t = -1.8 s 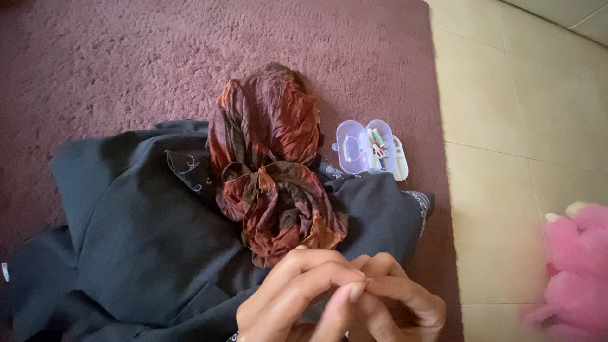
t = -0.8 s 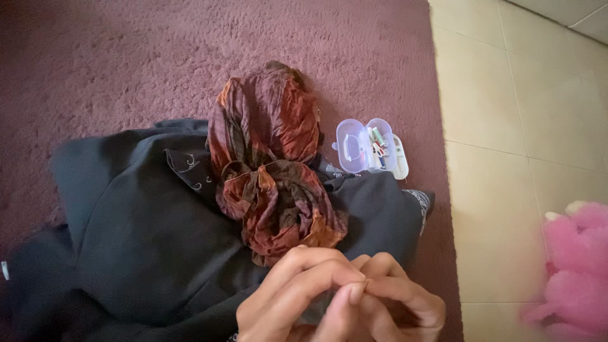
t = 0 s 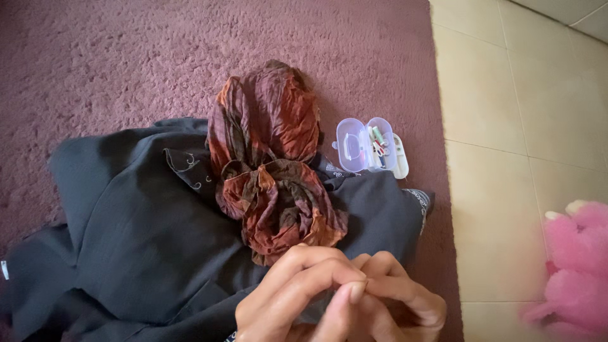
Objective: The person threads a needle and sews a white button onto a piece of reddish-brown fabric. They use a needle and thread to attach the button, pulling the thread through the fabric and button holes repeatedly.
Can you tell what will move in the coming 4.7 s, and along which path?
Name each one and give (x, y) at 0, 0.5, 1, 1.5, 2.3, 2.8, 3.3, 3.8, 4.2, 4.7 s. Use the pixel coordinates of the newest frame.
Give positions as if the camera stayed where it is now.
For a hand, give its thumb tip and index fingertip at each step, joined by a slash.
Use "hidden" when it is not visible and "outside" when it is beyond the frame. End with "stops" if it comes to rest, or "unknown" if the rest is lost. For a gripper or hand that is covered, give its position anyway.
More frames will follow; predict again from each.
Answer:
tan sewing thread: hidden hidden hidden hidden (343, 276) (359, 280) (360, 282) (361, 288) (361, 293) (371, 283)
left hand: (354, 281)/(349, 270) (352, 283)/(349, 272) (357, 282)/(354, 270) (352, 279)/(348, 270) (354, 283)/(352, 266) (346, 283)/(349, 271) (348, 286)/(348, 279) (357, 302)/(352, 298) (363, 301)/(353, 283) (360, 298)/(361, 275)
right hand: (359, 298)/(364, 287) (356, 301)/(364, 287) (356, 300)/(362, 287) (351, 296)/(354, 289) (351, 288)/(356, 283) (349, 293)/(355, 278) (347, 299)/(359, 286) (366, 288)/(372, 286) (370, 273)/(372, 280) (387, 269)/(376, 273)

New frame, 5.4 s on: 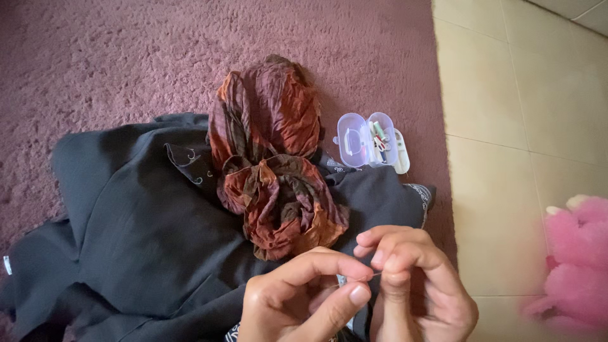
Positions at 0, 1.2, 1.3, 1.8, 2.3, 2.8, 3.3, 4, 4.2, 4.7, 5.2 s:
tan sewing thread: (374, 275) (370, 263) (375, 258) hidden hidden hidden hidden hidden hidden hidden (298, 206)
left hand: (359, 292)/(361, 274) (349, 272)/(353, 260) (352, 267)/(357, 252) (353, 274)/(369, 258) (373, 298)/(375, 278) (358, 305)/(361, 292) (384, 307)/(381, 278) (351, 260)/(350, 247) (351, 255)/(352, 232) (337, 220)/(332, 203) (322, 213)/(322, 205)
right hand: (391, 262)/(383, 265) (403, 249)/(407, 243) (397, 249)/(397, 229) (375, 272)/(395, 268) (394, 283)/(401, 286) (400, 321)/(408, 293) (402, 284)/(412, 278) (366, 256)/(382, 235) (366, 229)/(377, 228) (355, 192)/(352, 200) (327, 196)/(332, 184)

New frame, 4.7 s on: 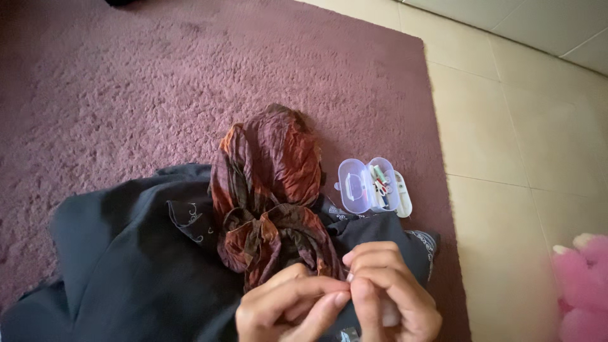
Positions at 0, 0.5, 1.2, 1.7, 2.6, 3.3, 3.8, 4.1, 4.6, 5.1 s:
tan sewing thread: hidden (302, 283) (312, 295) (342, 296) (308, 303) (306, 320) stops
left hand: (342, 298)/(337, 283) (327, 286)/(326, 277) (333, 299)/(332, 289) (333, 303)/(330, 291) (331, 305)/(329, 295) (332, 309)/(325, 301) stops
right hand: (359, 276)/(357, 282) (332, 276)/(337, 265) (345, 279)/(343, 281) (348, 301)/(345, 280) (362, 278)/(354, 275) (356, 317)/(354, 300) (356, 326)/(360, 308) stops

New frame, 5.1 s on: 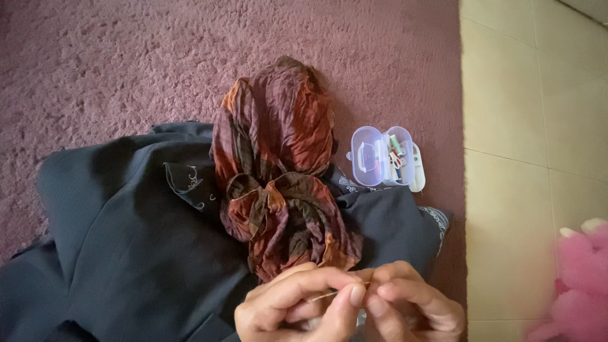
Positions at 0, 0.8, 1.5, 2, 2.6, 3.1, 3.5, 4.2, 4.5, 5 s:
tan sewing thread: (326, 295) (327, 274) (326, 276) (328, 277) (329, 279) (330, 280) (331, 283) (358, 255) (370, 242) (390, 220)
sewing needle: (369, 283) (369, 261) (369, 262) (370, 263) (371, 267) (373, 270) hidden hidden hidden hidden
left hand: (355, 284)/(348, 272) (355, 267)/(351, 255) (356, 269)/(351, 257) (358, 270)/(353, 258) (360, 273)/(354, 259) (361, 276)/(357, 259) (363, 282)/(357, 267) (385, 315)/(374, 303) (418, 311)/(408, 297) (411, 203)/(366, 217)
right hand: (375, 299)/(381, 285) (377, 281)/(383, 272) (375, 281)/(383, 271) (375, 282)/(382, 276) (375, 285)/(383, 281) (377, 292)/(382, 285) (372, 297)/(378, 287) (406, 305)/(399, 312) (472, 261)/(449, 262) (409, 233)/(395, 237)

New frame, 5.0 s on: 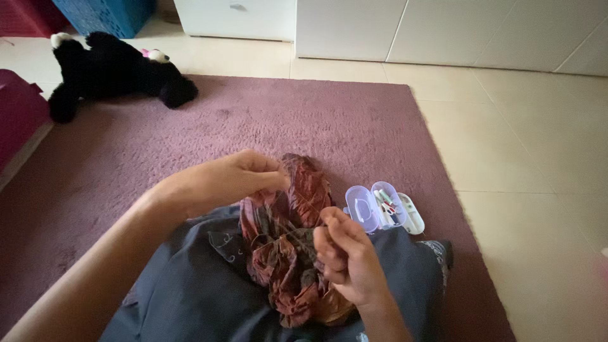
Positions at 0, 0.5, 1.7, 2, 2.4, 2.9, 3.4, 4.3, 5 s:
tan sewing thread: (306, 204) (300, 197) (284, 199) (291, 205) (285, 226) (311, 189) (310, 177) (313, 199) (305, 211)
sewing needle: hidden (261, 192) (260, 186) (265, 188) (274, 181) (289, 166) (304, 172) (296, 191) (275, 194)
left hand: (296, 182)/(282, 200) (257, 190)/(255, 206) (245, 180)/(260, 183) (251, 183)/(264, 190) (262, 172)/(274, 182) (279, 162)/(294, 170) (294, 167)/(307, 175) (285, 187)/(295, 194) (264, 192)/(276, 197)
right hand: (334, 218)/(326, 223) (356, 194)/(350, 202) (330, 219)/(332, 226) (327, 221)/(326, 224) (332, 227)/(325, 227) (368, 229)/(360, 220) (304, 230)/(315, 183) (342, 211)/(346, 198) (351, 230)/(353, 216)

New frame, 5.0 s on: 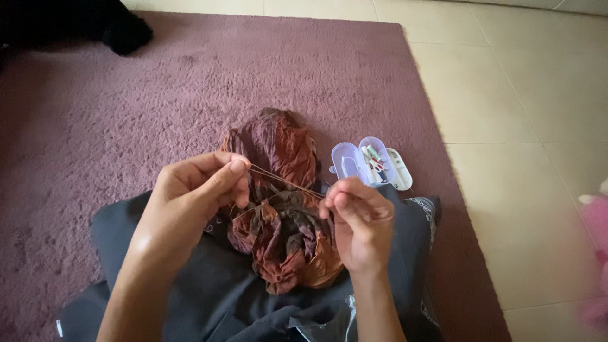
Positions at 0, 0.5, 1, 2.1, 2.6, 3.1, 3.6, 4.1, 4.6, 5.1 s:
tan sewing thread: (288, 183) (280, 186) (287, 198) (290, 227) (296, 231) (302, 238) (306, 234) (311, 230) (315, 226) (314, 226)
sewing needle: (251, 165) (247, 156) hidden (229, 266) (236, 274) (242, 259) hidden hidden hidden hidden
left hand: (236, 163)/(252, 168) (235, 153)/(249, 162) (220, 199)/(229, 201) (211, 270)/(221, 266) (217, 279)/(228, 277) (227, 274)/(236, 268) (300, 227)/(306, 213) (315, 234)/(322, 221) (302, 236)/(307, 233) (294, 233)/(301, 234)
right hand: (341, 202)/(343, 186) (325, 221)/(324, 197) (345, 197)/(343, 187) (354, 191)/(354, 180) (361, 187)/(360, 177) (353, 193)/(355, 184) (326, 212)/(324, 206) (325, 222)/(321, 215) (329, 217)/(333, 201) (372, 195)/(355, 191)

